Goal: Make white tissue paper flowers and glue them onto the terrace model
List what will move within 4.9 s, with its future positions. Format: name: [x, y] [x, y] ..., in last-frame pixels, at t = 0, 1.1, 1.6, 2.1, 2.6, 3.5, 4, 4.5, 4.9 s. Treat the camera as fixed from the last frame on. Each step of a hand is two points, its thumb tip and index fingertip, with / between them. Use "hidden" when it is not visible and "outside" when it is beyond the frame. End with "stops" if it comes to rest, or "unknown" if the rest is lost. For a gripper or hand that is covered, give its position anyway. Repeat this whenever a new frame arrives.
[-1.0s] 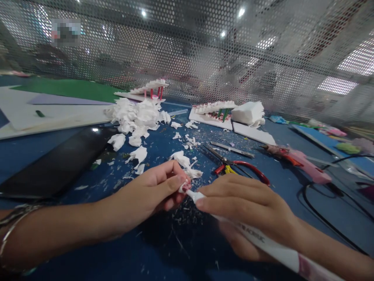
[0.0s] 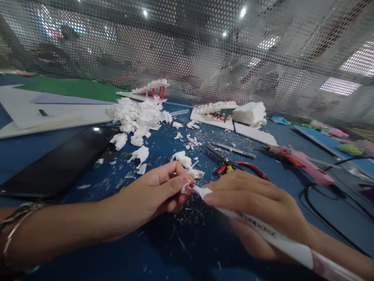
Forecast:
white acrylic marker with pink end: [269, 235] [270, 233] [274, 231] [279, 237] [280, 229] [272, 236] [271, 235] [266, 237] [263, 238]
small pink-tipped tissue flower: [188, 187] [191, 182] [192, 180] [190, 181] [186, 180] [188, 184] stops
left hand: [194, 175]/[187, 187] [193, 173]/[194, 182] [197, 173]/[195, 187] [198, 172]/[189, 189] [189, 173]/[195, 183] [199, 174]/[192, 187] [197, 174]/[190, 186] [194, 176]/[190, 185] [195, 176]/[192, 183]
right hand: [224, 212]/[202, 202] [231, 212]/[209, 204] [236, 209]/[212, 202] [232, 215]/[209, 207] [243, 206]/[219, 198] [226, 212]/[206, 198] [228, 209]/[206, 201] [230, 209]/[206, 201] [228, 213]/[207, 205]

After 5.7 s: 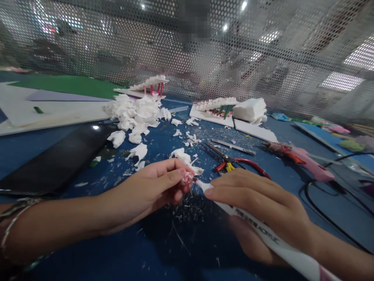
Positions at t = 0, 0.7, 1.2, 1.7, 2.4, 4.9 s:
white acrylic marker with pink end: [266, 234] [264, 233] [265, 233] [275, 220] [206, 203] [206, 203]
small pink-tipped tissue flower: [187, 178] [190, 178] [191, 178] [189, 177] [191, 183] [187, 162]
pink hot glue gun: [301, 158] [301, 158] [301, 158] [301, 158] [301, 158] [314, 132]
left hand: [192, 173]/[191, 180] [193, 174]/[200, 174] [195, 175]/[196, 178] [192, 172]/[194, 173] [199, 184]/[200, 184] [191, 157]/[192, 160]
right hand: [227, 209]/[206, 199] [228, 211]/[207, 197] [229, 208]/[205, 199] [230, 188]/[211, 177] [237, 147]/[224, 145] [299, 144]/[308, 148]

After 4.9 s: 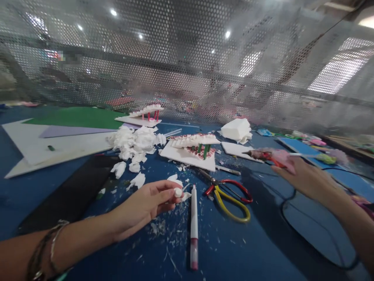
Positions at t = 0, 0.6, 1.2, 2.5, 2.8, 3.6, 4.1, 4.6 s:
small pink-tipped tissue flower: [178, 192] [178, 192] [177, 193] [194, 188] [211, 190] [217, 180] [220, 160] hidden
pink hot glue gun: [278, 158] [220, 174] [216, 173] [310, 193] [310, 193] hidden hidden hidden
left hand: [180, 189]/[182, 189] [181, 187]/[181, 189] [182, 187]/[180, 189] [198, 193]/[198, 181] [216, 196]/[221, 174] [220, 187]/[227, 168] [193, 162]/[205, 149] [174, 171]/[180, 164]
right hand: [271, 166]/[280, 168] [225, 194]/[232, 174] [227, 191]/[230, 175] unknown

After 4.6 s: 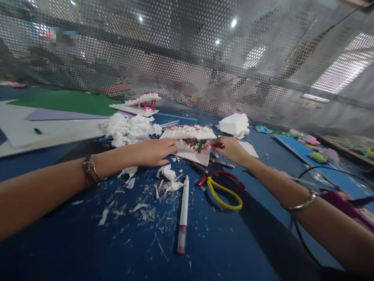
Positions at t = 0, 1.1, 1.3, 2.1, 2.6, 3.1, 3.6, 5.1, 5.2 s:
white terrace model with green pillars: [188, 144] [190, 143] [190, 142] [190, 143] [191, 143] [191, 142] [191, 142] [197, 130] [196, 131]
left hand: [168, 161]/[175, 155] [178, 156]/[182, 155] [178, 156]/[180, 155] [178, 155]/[185, 154] [178, 154]/[185, 155] [178, 154]/[185, 154] [178, 155]/[184, 154] [166, 132]/[169, 137] [162, 131]/[168, 137]
right hand: [209, 148]/[209, 146] [208, 150]/[207, 145] [208, 150]/[207, 146] [206, 147]/[204, 144] [207, 148]/[205, 144] [206, 149]/[204, 145] [207, 150]/[204, 146] [228, 153]/[219, 135] [230, 154]/[220, 137]

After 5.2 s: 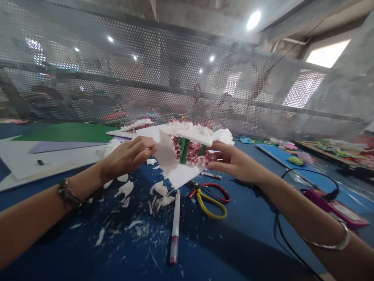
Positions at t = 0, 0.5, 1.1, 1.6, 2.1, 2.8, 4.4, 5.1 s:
white terrace model with green pillars: [181, 148] [173, 139] [170, 135] [171, 136] [171, 135] [175, 139] [165, 142] [186, 146]
left hand: [152, 152]/[157, 156] [142, 142]/[150, 147] [143, 139]/[149, 144] [145, 140]/[146, 145] [145, 140]/[148, 145] [150, 143]/[151, 149] [146, 142]/[151, 138] [157, 150]/[159, 151]
right hand: [205, 164]/[198, 152] [197, 152]/[194, 141] [193, 147]/[192, 132] [192, 149]/[193, 133] [190, 152]/[191, 135] [191, 150]/[192, 138] [195, 160]/[182, 146] [197, 142]/[192, 144]

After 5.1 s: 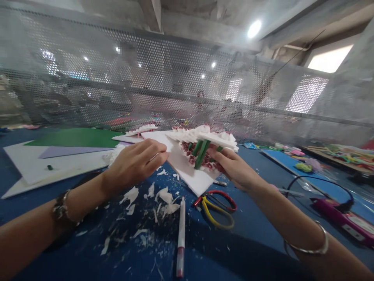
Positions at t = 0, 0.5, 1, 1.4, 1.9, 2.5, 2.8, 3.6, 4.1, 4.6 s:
white terrace model with green pillars: [193, 154] [200, 146] [192, 139] [172, 135] [192, 135] [196, 147] [197, 151] [192, 154] stops
torn strip of white tissue: [165, 196] [165, 196] [165, 196] [165, 196] [165, 196] [165, 196] [165, 196] [172, 184] [162, 163] [170, 145]
left hand: [164, 157]/[166, 158] [167, 162]/[170, 160] [163, 158]/[162, 164] [173, 161]/[180, 158] [155, 136]/[153, 154] [142, 121]/[151, 126] [143, 120]/[154, 135] [65, 76]/[72, 92] [174, 158]/[176, 151] [163, 156]/[156, 163]
right hand: [204, 149]/[197, 151] [208, 140]/[202, 143] [196, 133]/[194, 132] [183, 133]/[180, 133] [196, 133]/[195, 131] [198, 147]/[198, 146] [203, 148]/[202, 147] [170, 177]/[167, 174] [170, 154]/[168, 147] [191, 136]/[189, 135]

